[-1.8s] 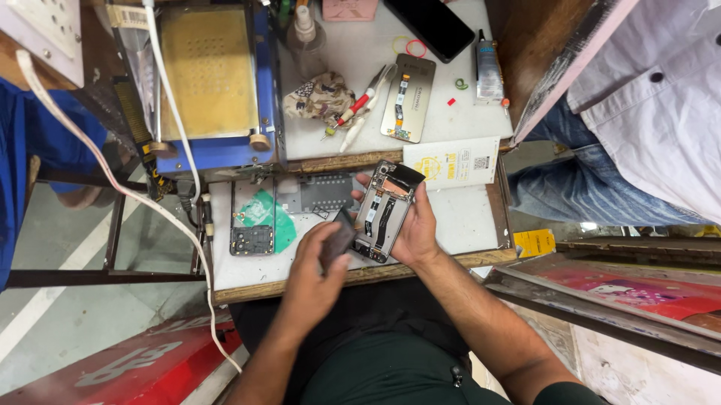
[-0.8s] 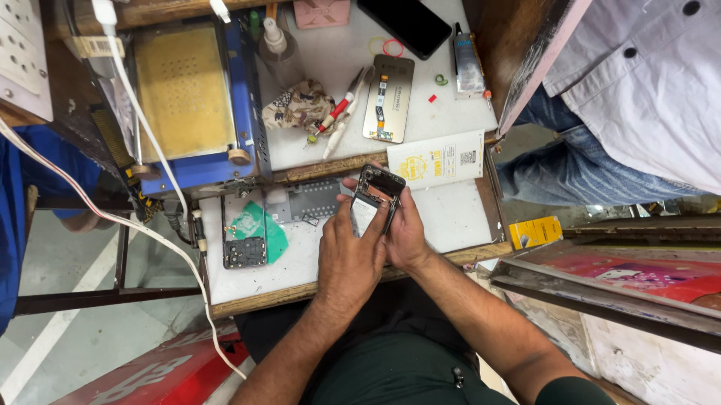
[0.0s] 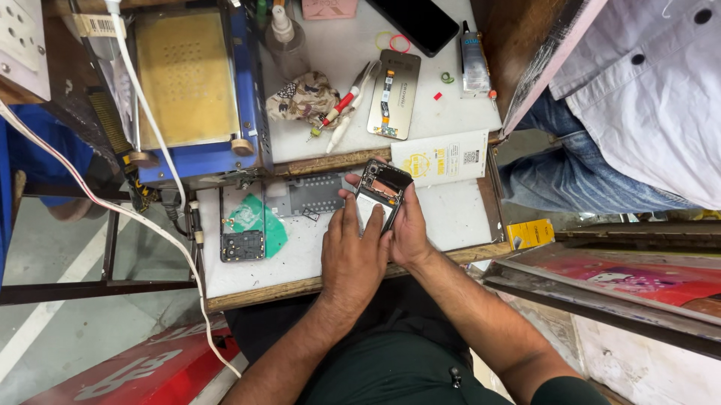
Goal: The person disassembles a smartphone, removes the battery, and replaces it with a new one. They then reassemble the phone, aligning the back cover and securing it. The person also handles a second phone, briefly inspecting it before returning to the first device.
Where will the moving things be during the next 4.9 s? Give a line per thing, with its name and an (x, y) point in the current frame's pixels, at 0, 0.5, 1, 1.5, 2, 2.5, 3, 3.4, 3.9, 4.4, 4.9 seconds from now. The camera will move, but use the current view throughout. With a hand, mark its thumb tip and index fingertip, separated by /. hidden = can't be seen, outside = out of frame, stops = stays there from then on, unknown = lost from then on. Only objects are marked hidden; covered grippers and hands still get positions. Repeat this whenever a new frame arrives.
opened smartphone body: (377, 205) (379, 204) (379, 212) (350, 211) (375, 223) (380, 209) (387, 214) (381, 217) (379, 220) (376, 219) (455, 184)
phone battery: (372, 215) (373, 212) (374, 222) (349, 222) (371, 231) (378, 230) (385, 229) (379, 232) (377, 232) (363, 251) (292, 271)
left hand: (387, 238)/(376, 206) (392, 233)/(380, 203) (356, 235)/(336, 209) (338, 238)/(334, 226) (359, 243)/(348, 221) (385, 225)/(396, 209) (383, 223)/(383, 204) (374, 227)/(377, 202) (377, 216)/(371, 201) (359, 255)/(364, 242) (278, 282)/(271, 272)
right hand: (414, 180)/(374, 160) (416, 179)/(375, 159) (415, 177)/(366, 169) (359, 240)/(352, 213) (400, 184)/(372, 168) (406, 180)/(377, 164) (410, 182)/(380, 163) (409, 187)/(378, 163) (406, 185)/(375, 164) (401, 185)/(381, 164) (440, 194)/(443, 165)

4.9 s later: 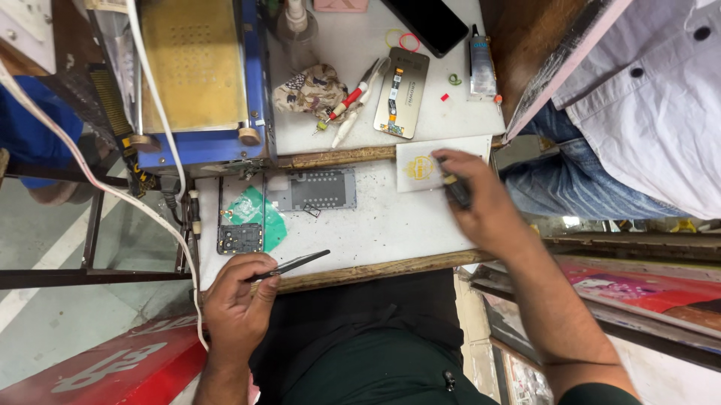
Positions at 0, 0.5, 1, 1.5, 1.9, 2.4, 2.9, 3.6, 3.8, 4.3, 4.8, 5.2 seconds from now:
opened smartphone body: (455, 187) (440, 202) (426, 206) (426, 206) (426, 206) (426, 206) (426, 206) (426, 206) (416, 207) (419, 190) (381, 207) (378, 206)
phone battery: (291, 266) (319, 253) (327, 275) (328, 269) (322, 247) (337, 261) (340, 276) (312, 259) (313, 260) (300, 257) stops
left hand: (276, 276)/(270, 266) (297, 255)/(294, 244) (330, 277)/(333, 265) (329, 269)/(336, 258) (292, 248)/(312, 229) (313, 256)/(329, 250) (320, 263)/(334, 262) (302, 261)/(306, 230) (318, 281)/(312, 227) (268, 254)/(318, 234) (305, 248)/(310, 248) (276, 245)/(298, 249)
right hand: (441, 196)/(446, 167) (380, 244)/(376, 207) (361, 275)/(351, 274) (355, 268)/(350, 273) (370, 244)/(359, 242) (363, 256)/(356, 256) (354, 264)/(351, 264) (414, 236)/(400, 192) (420, 237)/(401, 197) (452, 173)/(405, 156) (411, 175)/(364, 171) (410, 175)/(361, 172)

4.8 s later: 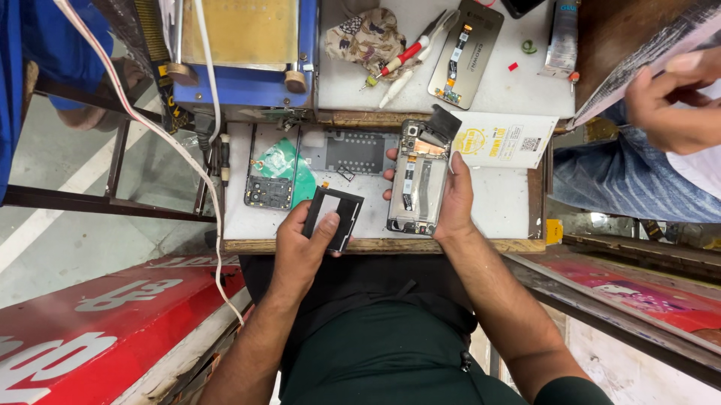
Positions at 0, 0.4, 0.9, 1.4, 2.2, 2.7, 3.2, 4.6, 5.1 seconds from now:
opened smartphone body: (419, 180) (415, 179) (416, 179) (417, 178) (418, 164) (422, 159) (416, 164) (426, 156) (416, 172)
phone battery: (332, 219) (328, 218) (346, 226) (337, 234) (407, 176) (408, 175) (409, 179) (417, 172) (410, 184)
left hand: (335, 212)/(338, 212) (305, 204)/(326, 211) (316, 218)/(353, 192) (352, 240)/(341, 189) (427, 202)/(424, 168) (426, 201)/(430, 167) (422, 189)/(430, 165) (432, 198)/(428, 169) (395, 202)/(378, 170)
right hand: (459, 151)/(407, 139) (457, 151)/(403, 140) (460, 152)/(405, 140) (462, 152)/(407, 139) (453, 160)/(412, 137) (453, 161)/(409, 138) (452, 162)/(406, 142) (460, 155)/(411, 135) (420, 181)/(407, 135)

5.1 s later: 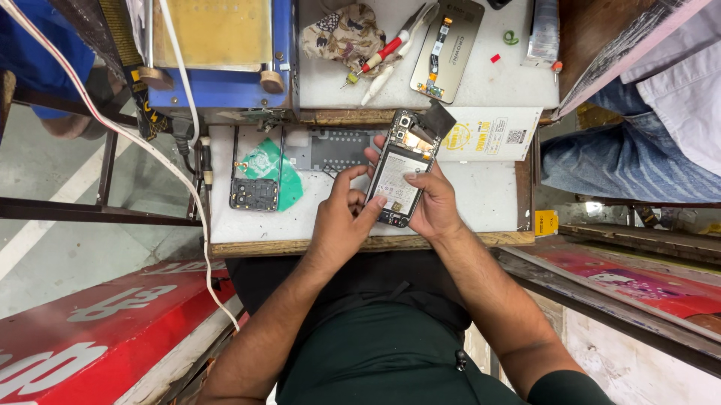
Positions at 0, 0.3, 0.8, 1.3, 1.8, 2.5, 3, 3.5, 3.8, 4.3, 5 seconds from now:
opened smartphone body: (403, 169) (404, 171) (367, 160) (362, 166) (339, 169) (341, 170) (376, 199) (401, 207) (398, 200) stops
phone battery: (398, 181) (400, 183) (367, 177) (360, 182) (336, 188) (337, 191) (369, 219) (398, 217) (393, 207) stops
white box with yellow print: (488, 134) (488, 134) (488, 134) (488, 134) (478, 134) (480, 143) (439, 196) (399, 204) stops
left hand: (384, 199)/(366, 168) (381, 202)/(379, 201) (351, 195)/(352, 189) (348, 201)/(349, 194) (336, 200)/(339, 193) (336, 199)/(340, 192) (348, 221)/(354, 212) (370, 214)/(366, 197) (391, 249)/(372, 199) (390, 235)/(383, 193) (279, 212)/(251, 186)
right hand: (407, 178)/(393, 132) (407, 182)/(393, 134) (375, 187)/(373, 151) (373, 190)/(369, 161) (486, 146)/(500, 99) (502, 139)/(539, 99) (466, 170)/(473, 141) (459, 169)/(452, 152) (467, 169)/(467, 151) (463, 172)/(465, 151) (478, 169)/(475, 157)

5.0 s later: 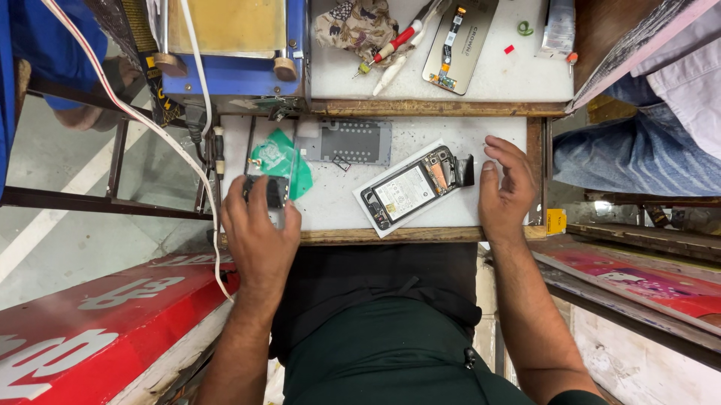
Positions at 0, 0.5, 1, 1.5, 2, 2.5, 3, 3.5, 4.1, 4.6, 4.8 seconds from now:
purple-edged phone back frame: (270, 163) (348, 186) (339, 189) (321, 160) (350, 171) (371, 179) (333, 168) (270, 169) (252, 163) stops
left hand: (288, 205)/(261, 179) (334, 241)/(319, 203) (333, 225)/(256, 157) (316, 205)/(331, 153) (329, 195)/(346, 170) (373, 215)/(358, 190) (324, 208)/(327, 184) (278, 201)/(252, 168) (310, 157)/(302, 143) (322, 176)/(311, 168) (310, 189)/(287, 165)
right hand: (489, 164)/(486, 151) (431, 184)/(429, 171) (387, 206)/(385, 192) (397, 214)/(392, 203) (466, 175)/(468, 155) (455, 185)/(464, 156) (452, 189)/(458, 164) (454, 188)/(460, 165) (464, 186)/(462, 169) stops

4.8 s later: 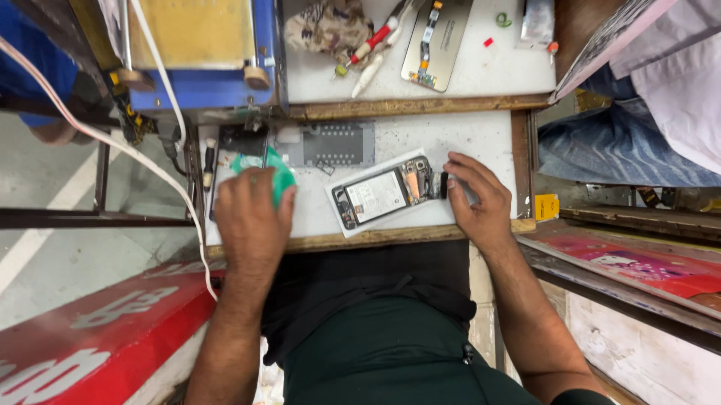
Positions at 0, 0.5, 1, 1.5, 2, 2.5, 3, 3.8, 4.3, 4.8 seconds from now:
purple-edged phone back frame: (238, 166) (241, 171) (249, 174) (309, 187) (384, 183) (380, 177) (392, 188) (386, 192) (361, 173) (344, 174)
left hand: (297, 193)/(271, 170) (271, 207)/(239, 172) (265, 210)/(240, 174) (278, 215)/(292, 177) (364, 225)/(368, 181) (356, 217)/(360, 178) (372, 224)/(387, 188) (365, 230)/(372, 183) (308, 199)/(337, 183) (294, 201)/(331, 193)
right hand: (452, 182)/(448, 166) (450, 191)/(448, 174) (404, 222)/(399, 205) (423, 196)/(433, 172) (438, 201)/(430, 194) (421, 203)/(419, 191) (426, 215)/(415, 222) (433, 200)/(423, 193) (452, 191)/(455, 174) (418, 177)/(421, 141)

